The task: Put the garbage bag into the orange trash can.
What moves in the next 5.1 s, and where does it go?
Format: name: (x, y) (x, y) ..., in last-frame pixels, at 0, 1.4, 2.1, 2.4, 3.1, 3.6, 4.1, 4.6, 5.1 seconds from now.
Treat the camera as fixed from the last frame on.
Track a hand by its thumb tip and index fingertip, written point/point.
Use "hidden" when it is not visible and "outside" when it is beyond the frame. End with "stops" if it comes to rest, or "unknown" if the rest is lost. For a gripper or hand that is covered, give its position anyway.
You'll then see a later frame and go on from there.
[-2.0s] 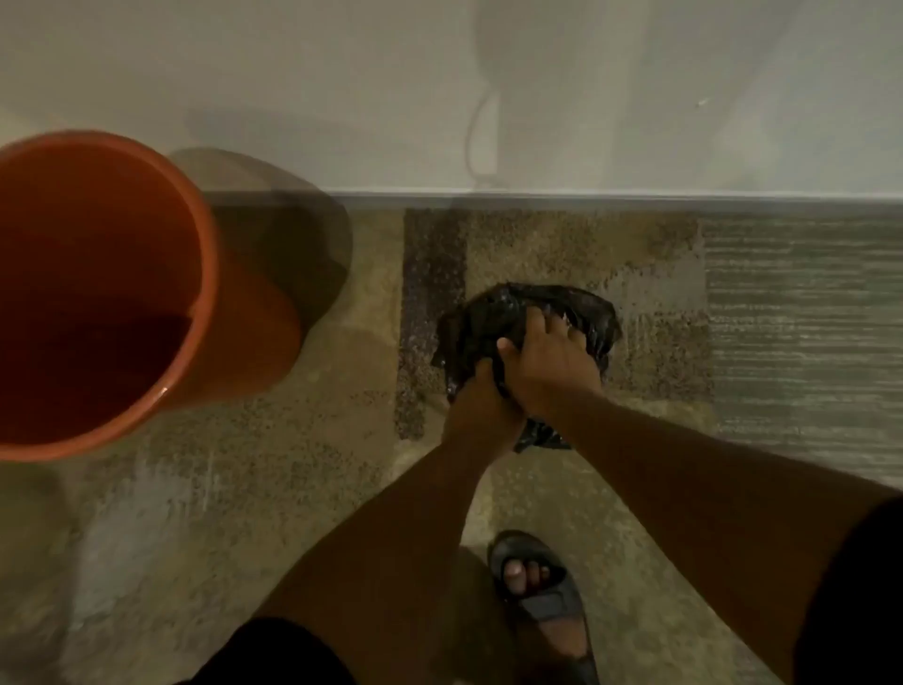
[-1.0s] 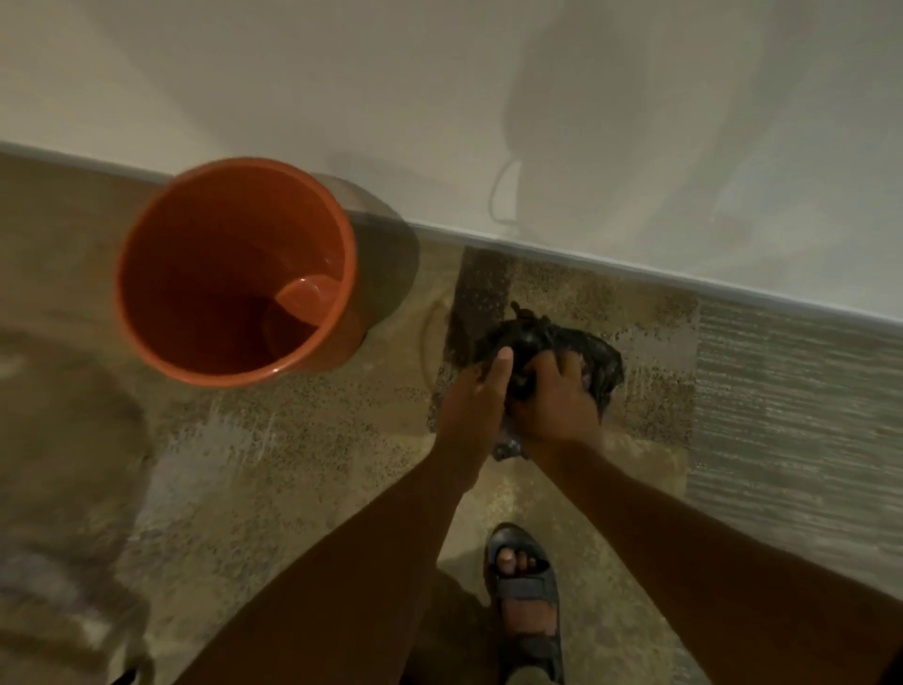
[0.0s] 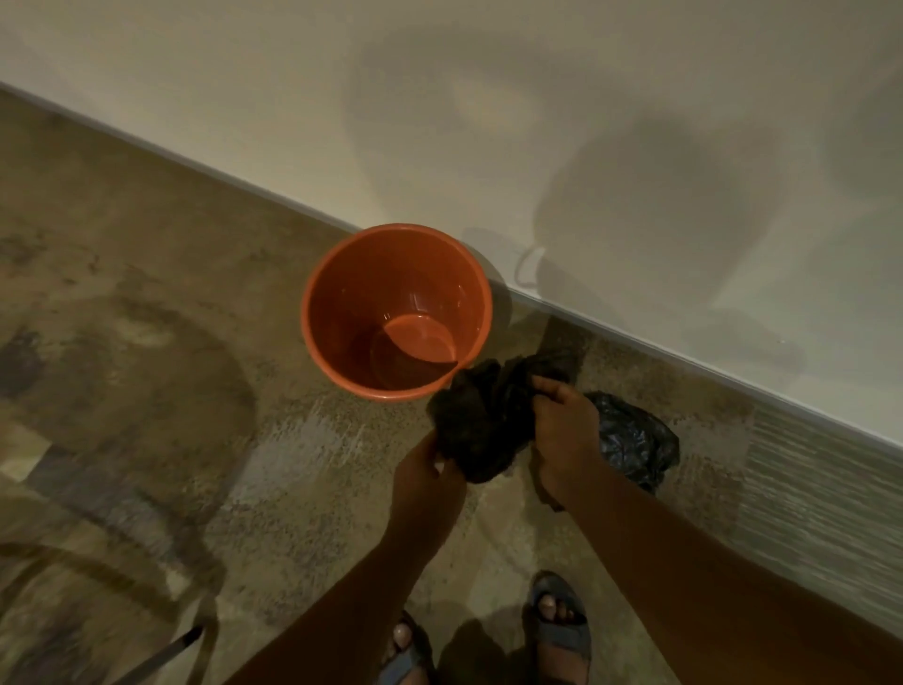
black garbage bag: (488, 415) (442, 413) (444, 411) (438, 322) (420, 340) (424, 405) (381, 381) (411, 342) (393, 360)
left hand: (460, 449)/(477, 445) (337, 363)/(305, 337) (363, 376)/(358, 395) (305, 297)/(285, 295) (364, 376)/(362, 356) (393, 337)/(413, 357) (314, 289)/(303, 279) (415, 394)/(428, 374) (338, 337)/(340, 343)
right hand: (532, 403)/(517, 380) (498, 384)/(495, 381) (531, 343)/(519, 360) (534, 306)/(513, 303) (476, 294)/(480, 323) (434, 362)/(435, 286) (433, 277)/(435, 266) (447, 250)/(434, 266) (478, 288)/(486, 252)

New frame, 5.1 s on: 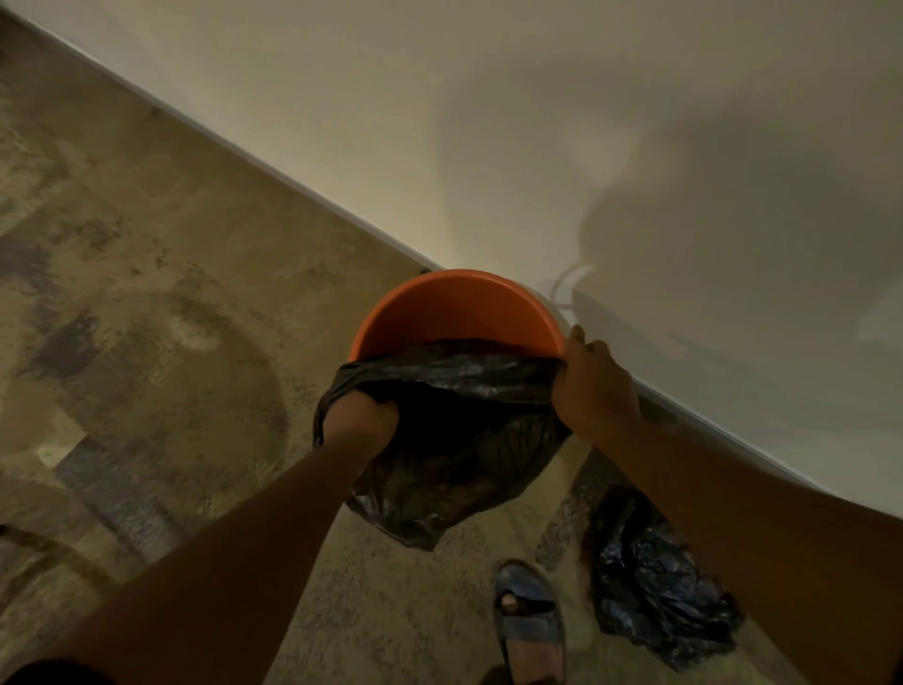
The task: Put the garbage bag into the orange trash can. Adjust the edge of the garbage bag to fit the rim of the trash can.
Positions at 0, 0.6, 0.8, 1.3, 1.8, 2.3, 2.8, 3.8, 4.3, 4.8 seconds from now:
black garbage bag: (444, 438) (452, 493) (464, 535) (454, 552) (458, 494) (460, 477) (453, 454) (466, 491) stops
orange trash can: (459, 325) (458, 382) (460, 416) (463, 447) (447, 485) (453, 480) (454, 487) (470, 519) stops
left hand: (386, 398)/(387, 404) (364, 471)/(373, 464) (370, 532)/(379, 517) (357, 527)/(365, 558) (412, 414)/(408, 369) (428, 386)/(420, 374) (387, 434)/(373, 396) (443, 622)/(442, 636) (454, 628)/(431, 587) (486, 637)/(492, 645)
right hand: (560, 369)/(575, 325) (570, 408)/(560, 411) (581, 446)/(572, 458) (580, 469)/(583, 485) (551, 387)/(528, 388) (554, 385)/(552, 405) (539, 420)/(578, 439) (595, 509)/(587, 510) (595, 541)/(593, 507) (587, 555)/(575, 567)

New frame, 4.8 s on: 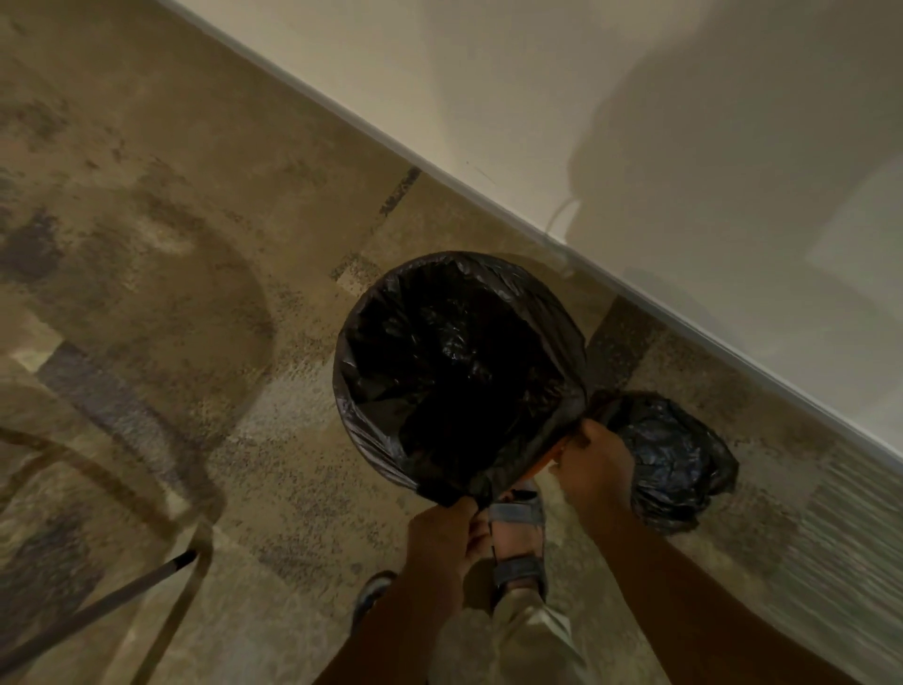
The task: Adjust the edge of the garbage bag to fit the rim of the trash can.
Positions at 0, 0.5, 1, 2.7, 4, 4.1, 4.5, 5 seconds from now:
black garbage bag: (459, 376) (459, 371) (463, 367) (491, 387) (462, 375) (459, 374) (460, 379) (467, 379)
orange trash can: (460, 379) (459, 371) (463, 367) (485, 386) (462, 375) (459, 374) (460, 379) (467, 379)
left hand: (474, 508)/(479, 514) (497, 500)/(494, 519) (502, 492)/(502, 512) (548, 251)/(542, 264) (364, 388)/(366, 390) (358, 386)/(360, 383) (350, 380)/(350, 358) (359, 377)/(351, 345)
right hand: (572, 439)/(560, 449) (556, 420)/(561, 445) (580, 428)/(566, 449) (559, 432)/(557, 428) (559, 350)/(561, 333) (568, 331)/(564, 321) (560, 305)/(564, 320) (570, 324)/(562, 333)

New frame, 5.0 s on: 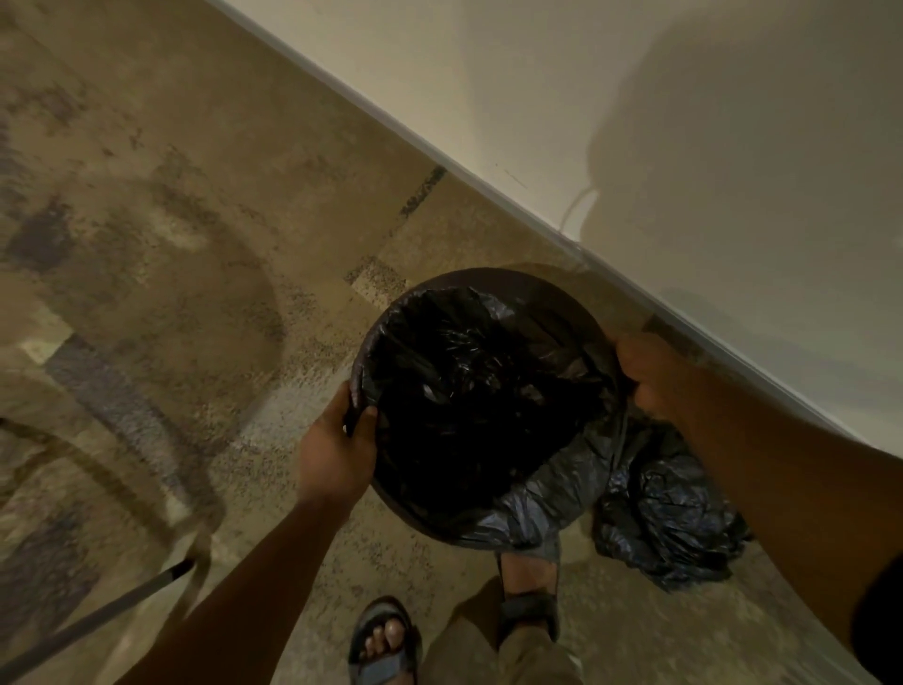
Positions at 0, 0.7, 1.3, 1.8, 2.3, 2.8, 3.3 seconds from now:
black garbage bag: (487, 410) (480, 411) (483, 409) (486, 412) (487, 383) (488, 225) (492, 236)
orange trash can: (487, 410) (483, 411) (483, 409) (486, 412) (487, 383) (488, 225) (492, 236)
left hand: (368, 403)/(362, 366) (365, 410)/(372, 395) (362, 413)/(373, 406) (369, 451)/(370, 440) (367, 422)/(368, 419) (371, 275)/(375, 283) (385, 269)/(388, 282)
right hand: (603, 352)/(595, 363) (524, 358)/(523, 384) (508, 477)/(536, 494) (599, 430)/(615, 419) (600, 424)/(604, 433) (606, 267)/(604, 282) (592, 280)/(593, 295)

